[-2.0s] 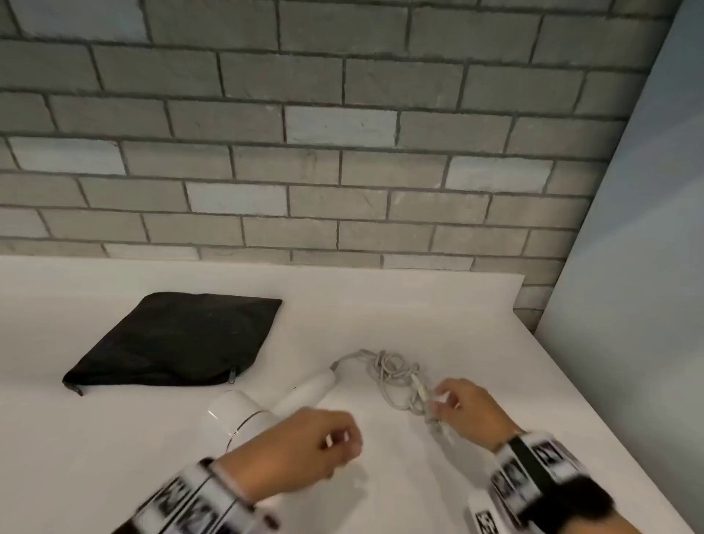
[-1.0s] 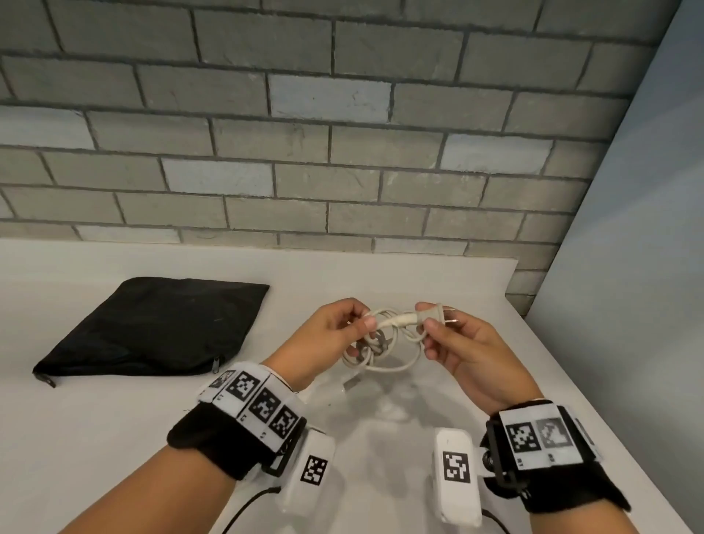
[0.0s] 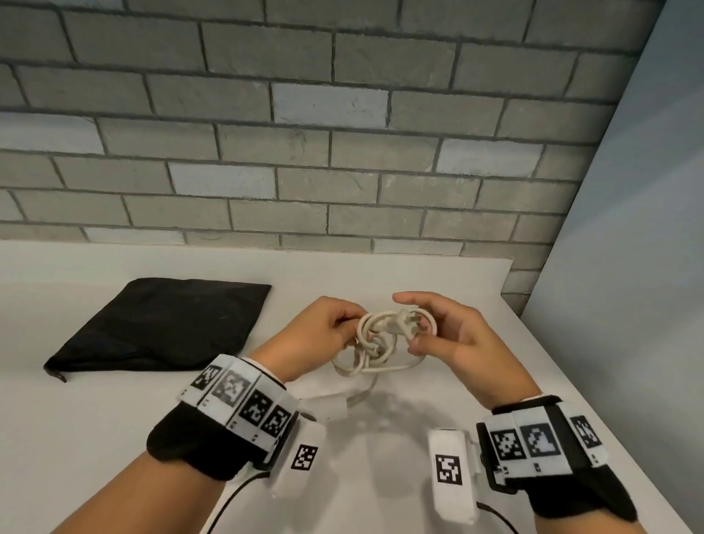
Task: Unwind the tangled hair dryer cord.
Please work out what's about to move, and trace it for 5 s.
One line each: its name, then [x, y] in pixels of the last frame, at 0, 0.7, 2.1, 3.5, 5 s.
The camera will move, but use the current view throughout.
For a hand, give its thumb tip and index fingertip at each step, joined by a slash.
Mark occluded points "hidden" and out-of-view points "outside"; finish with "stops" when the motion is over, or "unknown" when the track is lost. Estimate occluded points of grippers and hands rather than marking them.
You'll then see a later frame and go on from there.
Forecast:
white hair dryer cord with plug: [382, 339] [377, 326] [382, 365] [385, 376] [403, 382]
left hand: [363, 322]/[379, 333] [326, 316]/[341, 318] [349, 309]/[350, 333] [330, 276]/[339, 282] [354, 317]/[361, 335]
right hand: [407, 344]/[394, 301] [432, 308]/[424, 321] [393, 321]/[387, 337] [372, 390]/[373, 366] [448, 330]/[439, 339]

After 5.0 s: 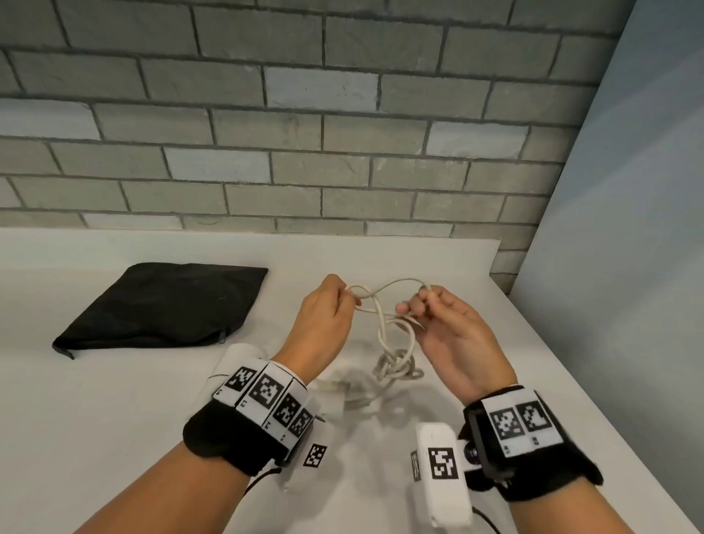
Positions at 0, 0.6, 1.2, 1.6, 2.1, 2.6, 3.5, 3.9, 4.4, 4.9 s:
white hair dryer cord with plug: [392, 341] [393, 351] [390, 339] [373, 354] [370, 368] [369, 367] [388, 353] [388, 342] [408, 363] [380, 352]
left hand: [347, 287]/[353, 302] [371, 288]/[364, 303] [330, 294]/[339, 306] [323, 289]/[326, 299] [321, 307]/[337, 308] [352, 291]/[356, 297] [359, 295]/[362, 312] [340, 277]/[346, 301] [392, 295]/[387, 307] [343, 287]/[346, 307]
right hand: [430, 291]/[423, 301] [416, 306]/[409, 312] [502, 272]/[498, 279] [434, 323]/[412, 292] [463, 279]/[445, 299] [364, 375]/[352, 360] [390, 323]/[397, 326] [447, 298]/[439, 295] [410, 312]/[399, 272] [526, 275]/[514, 278]

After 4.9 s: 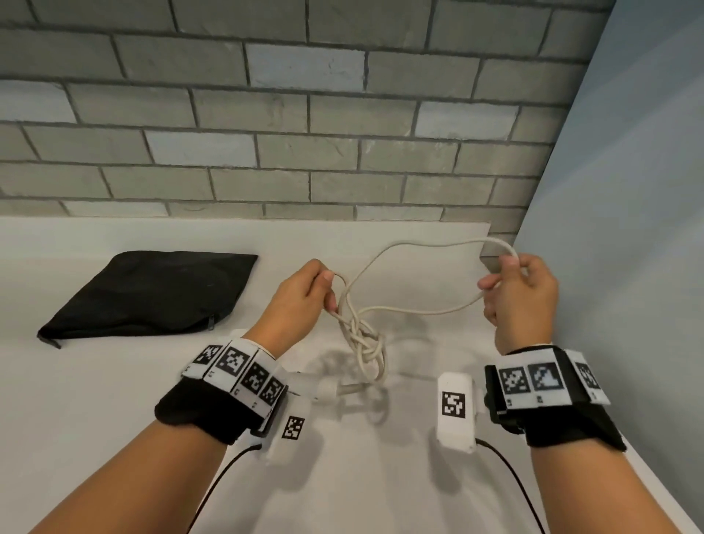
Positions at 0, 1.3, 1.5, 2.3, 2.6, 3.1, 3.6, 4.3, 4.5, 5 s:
white hair dryer cord with plug: [366, 334] [374, 359] [372, 357] [356, 300] [370, 291] [374, 300] [384, 317] [379, 357] [379, 356] [367, 348]
left hand: [329, 270]/[332, 290] [350, 290]/[355, 313] [359, 279]/[359, 302] [353, 241]/[354, 260] [338, 231]/[341, 251] [323, 242]/[327, 262] [362, 254]/[360, 273] [353, 284]/[351, 303] [357, 288]/[365, 302] [334, 270]/[330, 291]
right hand: [511, 254]/[499, 258] [451, 274]/[447, 269] [400, 292]/[401, 278] [359, 302]/[368, 312] [394, 279]/[390, 286] [398, 266]/[382, 269] [396, 275]/[384, 236] [452, 295]/[441, 257] [374, 321]/[346, 277] [478, 233]/[466, 243]

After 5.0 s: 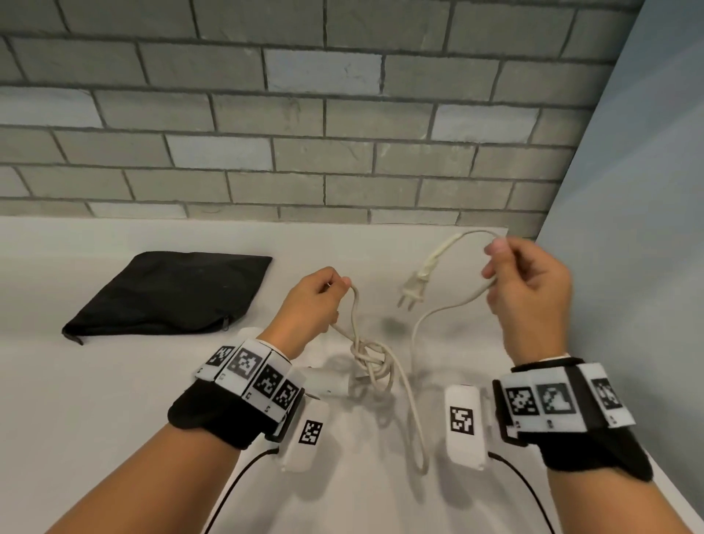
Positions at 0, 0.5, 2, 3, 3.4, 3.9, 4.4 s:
white hair dryer cord with plug: [380, 355] [378, 335] [382, 340] [389, 321] [403, 333] [397, 327] [394, 358]
left hand: [347, 275]/[343, 295] [368, 302]/[365, 308] [356, 313]/[361, 317] [383, 330]/[375, 332] [335, 269]/[342, 284] [265, 222]/[278, 238] [378, 318]/[363, 282]
right hand: [496, 240]/[483, 250] [405, 315]/[403, 274] [389, 324]/[409, 332] [397, 323]/[414, 329] [442, 323]/[439, 302] [435, 318]/[425, 326] [399, 338]/[410, 326]

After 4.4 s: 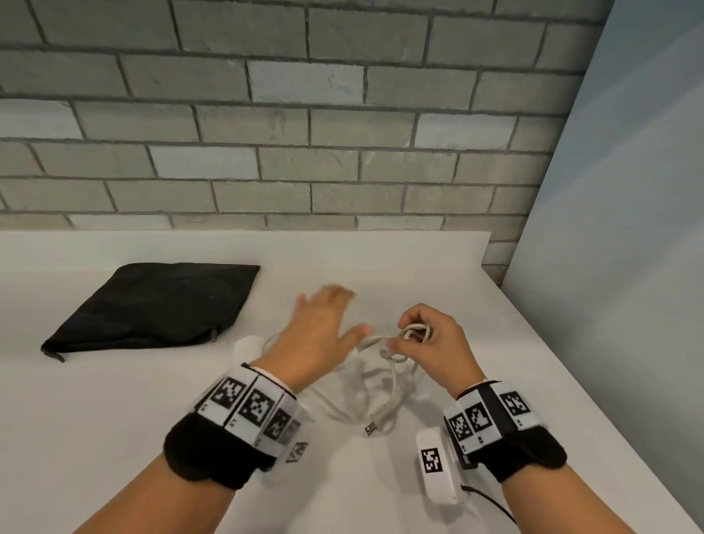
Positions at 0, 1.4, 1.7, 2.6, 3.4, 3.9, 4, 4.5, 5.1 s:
white hair dryer cord with plug: [385, 363] [411, 340] [406, 333] [406, 331] [382, 294] [367, 303] [370, 316] [371, 344] [373, 318]
left hand: [368, 324]/[352, 289] [368, 353]/[380, 355] [377, 321]/[373, 343] [366, 371]/[367, 389] [364, 285]/[373, 287] [349, 284]/[352, 268] [355, 287]/[355, 265] [356, 284]/[351, 304] [279, 274]/[279, 290]
right hand: [389, 343]/[400, 331] [418, 334]/[409, 312] [408, 332]/[399, 306] [419, 312]/[408, 285] [422, 333]/[409, 295] [441, 278]/[432, 266] [414, 283]/[411, 265] [381, 319]/[368, 320] [465, 278]/[459, 283]

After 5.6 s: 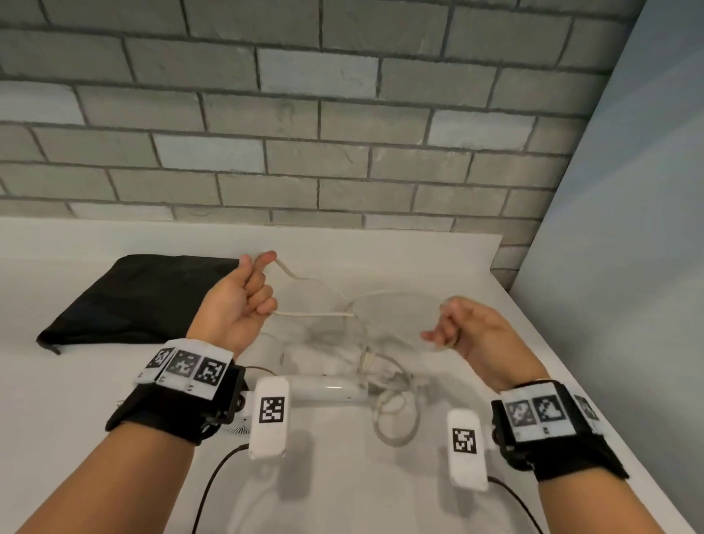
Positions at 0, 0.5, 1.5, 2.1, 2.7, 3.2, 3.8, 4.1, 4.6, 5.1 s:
white hair dryer cord with plug: [361, 330] [362, 366] [352, 332] [379, 338] [364, 327] [398, 342] [420, 350] [422, 363] [387, 331] [383, 330]
left hand: [244, 252]/[276, 253] [311, 267]/[331, 256] [300, 280]/[317, 264] [310, 265]/[336, 265] [307, 218]/[326, 218] [387, 341]/[391, 345] [400, 396]/[398, 399] [411, 361]/[406, 349] [359, 311]/[361, 323] [313, 284]/[314, 297]
right hand: [444, 307]/[443, 320] [454, 317]/[432, 296] [458, 230]/[440, 237] [447, 298]/[457, 281] [376, 367]/[388, 384] [463, 212]/[447, 225] [523, 247]/[504, 244] [443, 311]/[431, 312] [400, 324]/[403, 326] [420, 313]/[424, 317]

